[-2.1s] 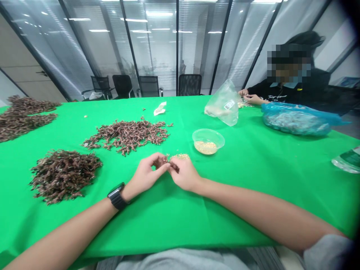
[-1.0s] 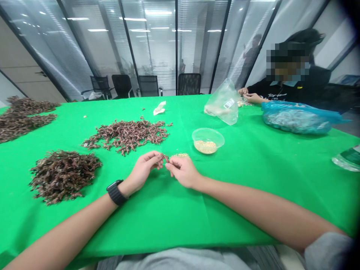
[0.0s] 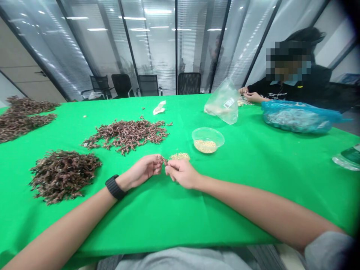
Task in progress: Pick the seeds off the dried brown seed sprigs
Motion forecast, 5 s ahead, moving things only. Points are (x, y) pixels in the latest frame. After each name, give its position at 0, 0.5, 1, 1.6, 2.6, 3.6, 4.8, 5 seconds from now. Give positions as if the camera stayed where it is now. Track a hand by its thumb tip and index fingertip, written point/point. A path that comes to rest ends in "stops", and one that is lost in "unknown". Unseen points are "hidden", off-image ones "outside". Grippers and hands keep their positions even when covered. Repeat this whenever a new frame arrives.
right hand: (165, 169)/(169, 176) (164, 167)/(169, 176) (165, 164)/(169, 173) (166, 163)/(170, 172) (164, 167)/(169, 176) (165, 164)/(169, 174) stops

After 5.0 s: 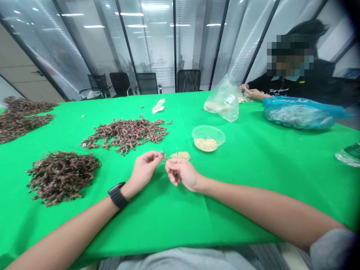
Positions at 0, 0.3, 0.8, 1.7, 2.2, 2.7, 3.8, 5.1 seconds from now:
left hand: (165, 156)/(164, 159) (165, 157)/(164, 159) (163, 165)/(165, 163) (164, 158)/(162, 162) stops
right hand: (166, 162)/(168, 172) (166, 161)/(168, 171) (170, 160)/(174, 165) (164, 166)/(168, 175) (165, 165)/(169, 175) (166, 160)/(170, 170) (167, 159)/(169, 169) (165, 163)/(170, 173)

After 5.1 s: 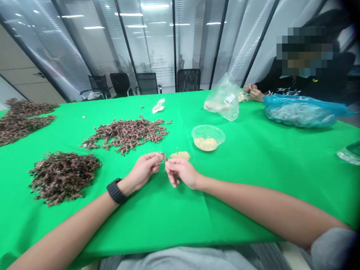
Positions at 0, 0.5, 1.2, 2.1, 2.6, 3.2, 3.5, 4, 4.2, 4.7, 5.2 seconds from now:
dried brown seed sprig: (164, 157) (164, 158) (164, 159) (165, 157) (164, 157) (165, 157) (165, 155) (163, 160) (160, 162) (90, 134) (30, 149)
left hand: (164, 157)/(163, 161) (164, 158)/(162, 161) (164, 159)/(162, 163) (166, 156)/(165, 160) (165, 158)/(164, 160) (165, 159)/(164, 159) (162, 157)/(164, 157) (163, 160)/(167, 158) (161, 159)/(165, 157) (84, 139)/(86, 133) (26, 148)/(22, 147)
right hand: (165, 163)/(169, 173) (164, 165)/(169, 174) (165, 165)/(170, 175) (167, 162)/(172, 171) (166, 163)/(171, 172) (166, 161)/(171, 171) (167, 160)/(171, 169) (166, 161)/(171, 172) (164, 167)/(166, 173) (160, 170)/(165, 173) (160, 170)/(165, 173)

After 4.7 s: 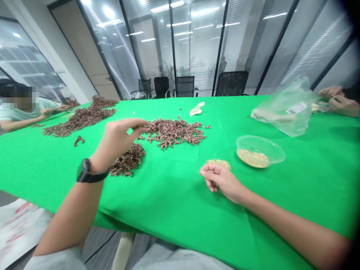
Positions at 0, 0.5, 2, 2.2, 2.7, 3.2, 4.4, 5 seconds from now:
dried brown seed sprig: (150, 127) (110, 131) hidden hidden hidden hidden hidden hidden
dried brown seed sprig: hidden hidden hidden hidden (196, 137) (192, 154) (204, 164) (204, 166)
left hand: (147, 130)/(147, 125) (109, 130)/(106, 128) (139, 118)/(140, 121) (190, 137)/(192, 136) (197, 139)/(194, 139) (202, 149)/(196, 154) (212, 167)/(210, 164) (212, 169)/(209, 172)
right hand: (200, 172)/(203, 176) (200, 172)/(203, 176) (201, 174)/(203, 176) (201, 175)/(202, 177) (201, 176)/(202, 177) (214, 163)/(215, 162) (210, 164)/(212, 158) (208, 168)/(211, 163)

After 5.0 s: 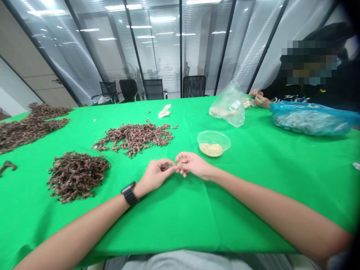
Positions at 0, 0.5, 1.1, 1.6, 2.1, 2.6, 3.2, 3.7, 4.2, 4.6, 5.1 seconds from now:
dried brown seed sprig: (170, 167) (170, 163) (171, 161) (172, 163) (172, 165) (172, 163) (170, 163) (167, 159) (167, 158) (170, 160) (172, 160)
left hand: (178, 168)/(177, 171) (174, 165)/(174, 166) (177, 164)/(177, 159) (179, 166)/(179, 162) (178, 167)/(180, 161) (175, 166)/(176, 158) (176, 169)/(174, 160) (170, 162)/(171, 158) (171, 161)/(171, 158) (172, 158)/(170, 158) (175, 159)/(172, 159)
right hand: (174, 167)/(177, 163) (173, 164)/(176, 167) (177, 161)/(178, 163) (175, 165)/(177, 167) (177, 167)/(177, 169) (175, 163)/(172, 158) (176, 159)/(177, 156) (183, 155)/(182, 156) (184, 158)/(184, 161) (178, 158)/(181, 156) (176, 161)/(180, 158)

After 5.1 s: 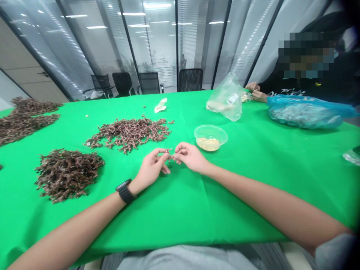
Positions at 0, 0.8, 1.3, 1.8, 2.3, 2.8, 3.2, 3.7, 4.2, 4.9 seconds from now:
left hand: (171, 154)/(169, 154) (170, 154)/(168, 154) (168, 152)/(166, 152) (172, 159)/(171, 157) (171, 159)/(169, 158) (172, 160)/(170, 158) (172, 160)/(170, 159) (171, 158)/(167, 159) (173, 161)/(169, 161) (172, 164)/(172, 157)
right hand: (173, 157)/(177, 153) (170, 154)/(175, 161) (172, 155)/(174, 158) (172, 155)/(172, 157) (173, 156)/(171, 160) (174, 154)/(175, 159) (174, 155)/(175, 161) (174, 153)/(173, 156) (173, 160)/(171, 163) (174, 158)/(172, 161)

